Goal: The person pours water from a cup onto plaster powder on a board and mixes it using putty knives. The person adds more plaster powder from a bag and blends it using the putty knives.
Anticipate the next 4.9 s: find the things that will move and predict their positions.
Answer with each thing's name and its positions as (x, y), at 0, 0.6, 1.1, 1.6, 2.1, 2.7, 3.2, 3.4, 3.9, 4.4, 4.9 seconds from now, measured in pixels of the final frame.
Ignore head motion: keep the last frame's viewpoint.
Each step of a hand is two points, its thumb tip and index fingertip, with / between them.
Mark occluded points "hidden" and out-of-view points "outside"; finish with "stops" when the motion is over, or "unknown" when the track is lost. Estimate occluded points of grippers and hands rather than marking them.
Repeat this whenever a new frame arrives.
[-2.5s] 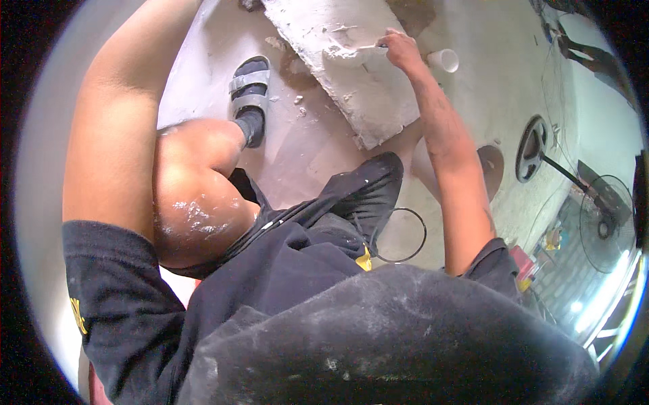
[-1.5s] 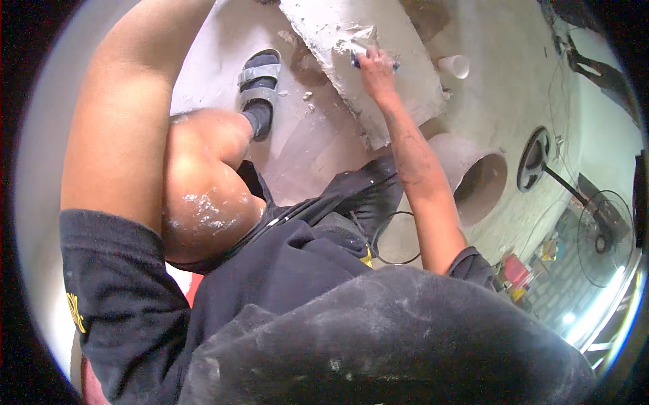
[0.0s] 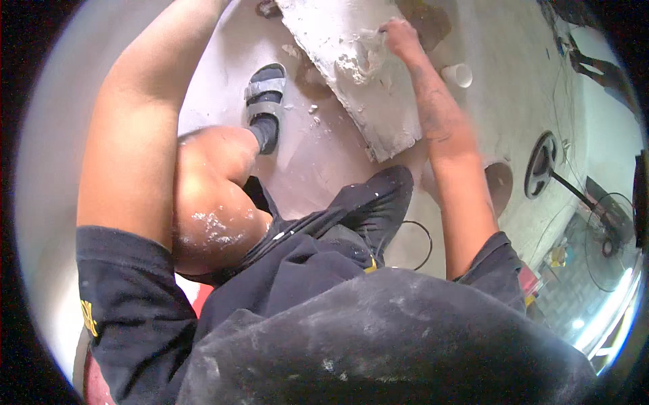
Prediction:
blue steel putty knife: (379, 33) (397, 81) (390, 84) (387, 81) (386, 80) (392, 77) (421, 105) (423, 106) (399, 85) (402, 53) (416, 64)
plaster-speckled putty knife: hidden (248, 25) (254, 32) (260, 17) (361, 7) (391, 69) (388, 55) (378, 58) (374, 55) (360, 40) (400, 73)
left hand: outside (235, 29)/(235, 24) (251, 43)/(253, 32) (232, 25)/(242, 13) outside (390, 64)/(380, 58) (368, 54)/(370, 50) (356, 61)/(363, 57) (355, 61)/(359, 61) (348, 48)/(357, 43) (390, 62)/(395, 57)
right hand: (391, 36)/(383, 35) (406, 97)/(405, 91) (391, 104)/(398, 92) (394, 88)/(396, 82) (390, 84)/(392, 87) (388, 85)/(388, 84) (417, 109)/(419, 113) (430, 119)/(433, 115) (420, 103)/(410, 88) (416, 63)/(414, 57) (406, 81)/(406, 83)

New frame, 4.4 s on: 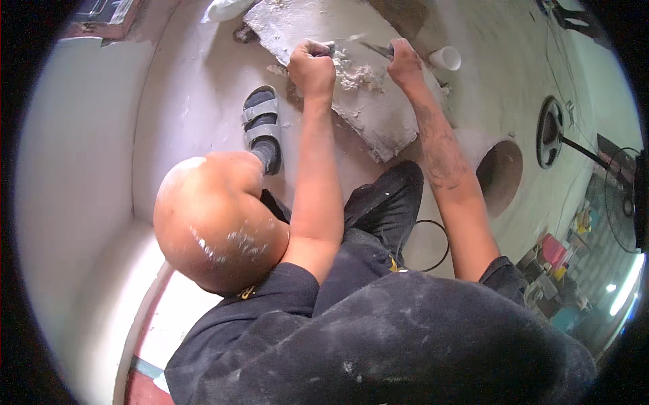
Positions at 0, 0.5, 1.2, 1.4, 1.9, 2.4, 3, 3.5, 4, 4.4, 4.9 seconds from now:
blue steel putty knife: (376, 48) (390, 57) (387, 80) (367, 67) (385, 73) (396, 60) (380, 52) (421, 78) (424, 79) (428, 80) (422, 80)
plaster-speckled putty knife: (329, 48) (377, 71) (351, 52) (339, 55) (347, 58) (333, 60) (347, 71) (368, 75) (396, 75) (351, 61) (362, 64)
left hand: (319, 59)/(326, 52) (363, 63)/(367, 55) (334, 61)/(345, 57) (328, 68)/(336, 64) (326, 69)/(331, 67) (318, 52)/(306, 55) (330, 53)/(323, 54) (348, 57)/(343, 55) (375, 52)/(372, 51) (331, 48)/(328, 48) (340, 53)/(333, 54)
right hand: (393, 55)/(390, 49) (385, 77)/(386, 78) (406, 91)/(402, 82) (388, 78)/(381, 69) (397, 79)/(388, 69) (399, 74)/(404, 60) (395, 66)/(387, 55) (424, 79)/(421, 67) (408, 66)/(394, 64) (432, 84)/(434, 71) (416, 93)/(432, 80)

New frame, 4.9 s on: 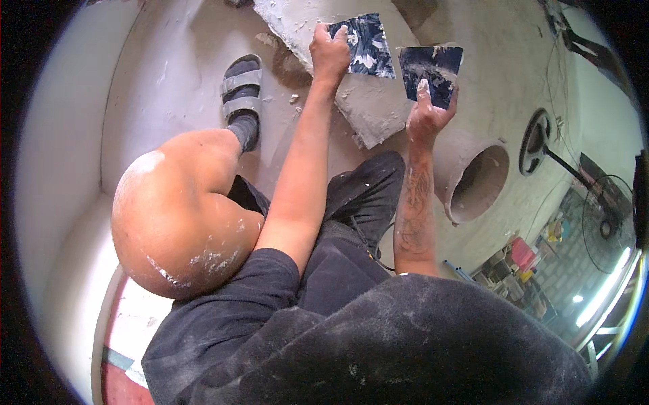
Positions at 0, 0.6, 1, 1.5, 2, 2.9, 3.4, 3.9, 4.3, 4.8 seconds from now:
blue steel putty knife: (429, 73) (416, 73) (403, 74) (436, 70) (404, 71) (415, 87) (387, 72) (388, 40) (394, 55) (406, 67)
plaster-speckled putty knife: (366, 45) (364, 44) (367, 39) (365, 45) (370, 41) (365, 42) (356, 48) (358, 32) (559, 11) (89, 29)
left hand: (344, 29)/(336, 29) (345, 27)/(334, 27) (345, 21)/(334, 19) (344, 26)/(332, 27) (350, 23)/(339, 22) (347, 22)/(334, 18) (340, 25)/(328, 23) (343, 16)/(328, 11) outside (103, 19)/(101, 11)
right hand: (420, 85)/(439, 75) (410, 83)/(425, 75) (403, 87)/(404, 69) (424, 84)/(430, 80) (407, 87)/(408, 67) (413, 104)/(416, 79) (404, 88)/(391, 68) (396, 50)/(397, 35) (393, 48)/(391, 44) (406, 69)/(404, 57)

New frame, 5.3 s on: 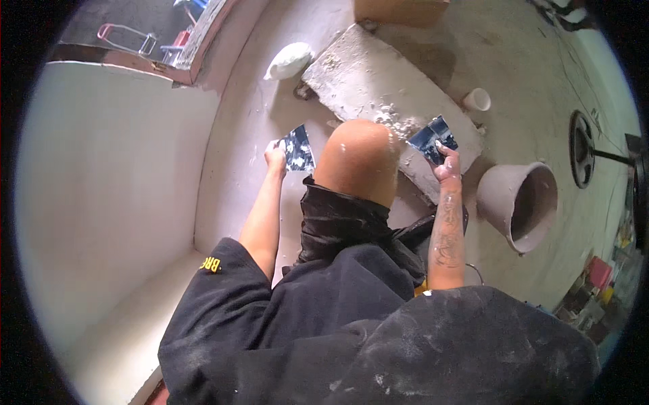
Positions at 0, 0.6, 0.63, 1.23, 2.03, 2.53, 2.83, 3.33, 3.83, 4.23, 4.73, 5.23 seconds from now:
blue steel putty knife: (432, 140) (430, 146) (431, 147) (420, 166) (426, 159) stops
white plastic bag of plaster powder: (289, 61) (289, 61) (289, 61) (289, 59) (363, 122) (397, 143) (407, 149) (403, 147) (409, 154) (409, 151) (333, 93) (299, 68)
left hand: (282, 143)/(282, 140) (292, 125)/(282, 116) (291, 119)/(280, 108) (289, 48)/(284, 50) (358, 103)/(360, 99) (394, 126)/(396, 138) (399, 149)/(401, 153) (394, 147)/(399, 154) (395, 152)/(405, 157) (399, 162)/(411, 143) (331, 109)/(329, 76) (299, 75)/(289, 56)
right hand: (439, 143)/(438, 136) (433, 152)/(434, 144) (433, 153)/(435, 145) (435, 170)/(443, 164) (382, 121)/(368, 100) (417, 147)/(403, 144) (424, 150)/(414, 149) (424, 141)/(417, 143) (419, 147)/(418, 145) (417, 155)/(419, 146) (348, 94)/(347, 80) (307, 71)/(306, 61)

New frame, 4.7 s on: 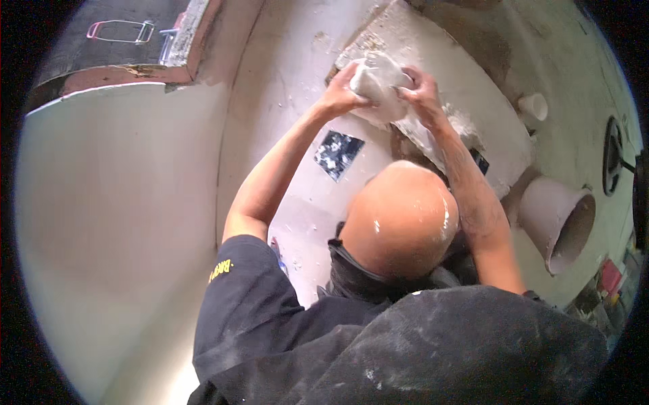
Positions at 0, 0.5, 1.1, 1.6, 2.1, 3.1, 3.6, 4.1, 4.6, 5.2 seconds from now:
blue steel putty knife: (480, 162) (475, 166) (469, 170) (460, 164) (459, 164) (450, 161) (450, 161) (461, 163) (465, 167) (464, 142)
plaster-speckled putty knife: (338, 153) (338, 153) (338, 153) (330, 134) (324, 120) (306, 131) (297, 136) (308, 139) (309, 132) (310, 148)
white plastic bag of plaster powder: (380, 87) (329, 51) (308, 55) stops
left hand: (378, 108)/(372, 64) (330, 60)/(315, 35) (309, 101)/(290, 90) (320, 187)/(307, 185) (300, 168)/(295, 169) (324, 146)/(323, 149) (306, 141)/(309, 144) (302, 141)/(305, 144) (299, 140)/(303, 143) (300, 137)/(306, 137)
right hand: (398, 88)/(395, 70) (340, 54)/(337, 41) (483, 163)/(493, 159) (462, 168)/(481, 173) (461, 166)/(483, 171) (494, 172)/(489, 174) (486, 173)/(492, 170) (461, 166)/(485, 176) (470, 171)/(472, 167) (467, 134)/(471, 135)

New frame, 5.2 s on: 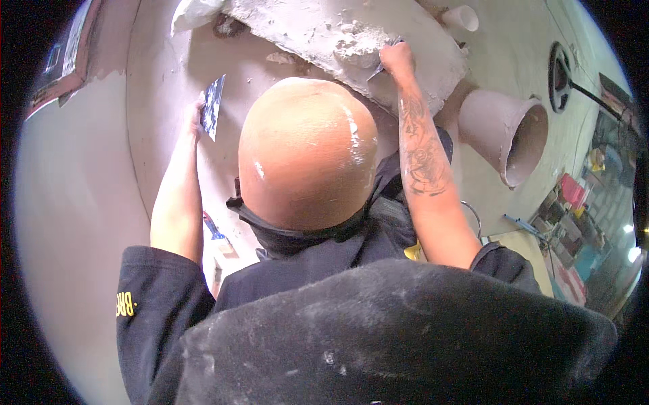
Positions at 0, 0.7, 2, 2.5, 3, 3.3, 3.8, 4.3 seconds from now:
blue steel putty knife: (383, 63) (371, 61) (370, 28) (369, 21) (388, 43) (369, 50) (369, 60) (361, 33)
right hand: (384, 51)/(390, 53) (375, 51)/(379, 56) (385, 35)/(375, 22) (383, 21)/(373, 13) (391, 52)/(395, 46) (373, 44)/(380, 45) (374, 55)/(379, 53) (366, 24)/(369, 25)

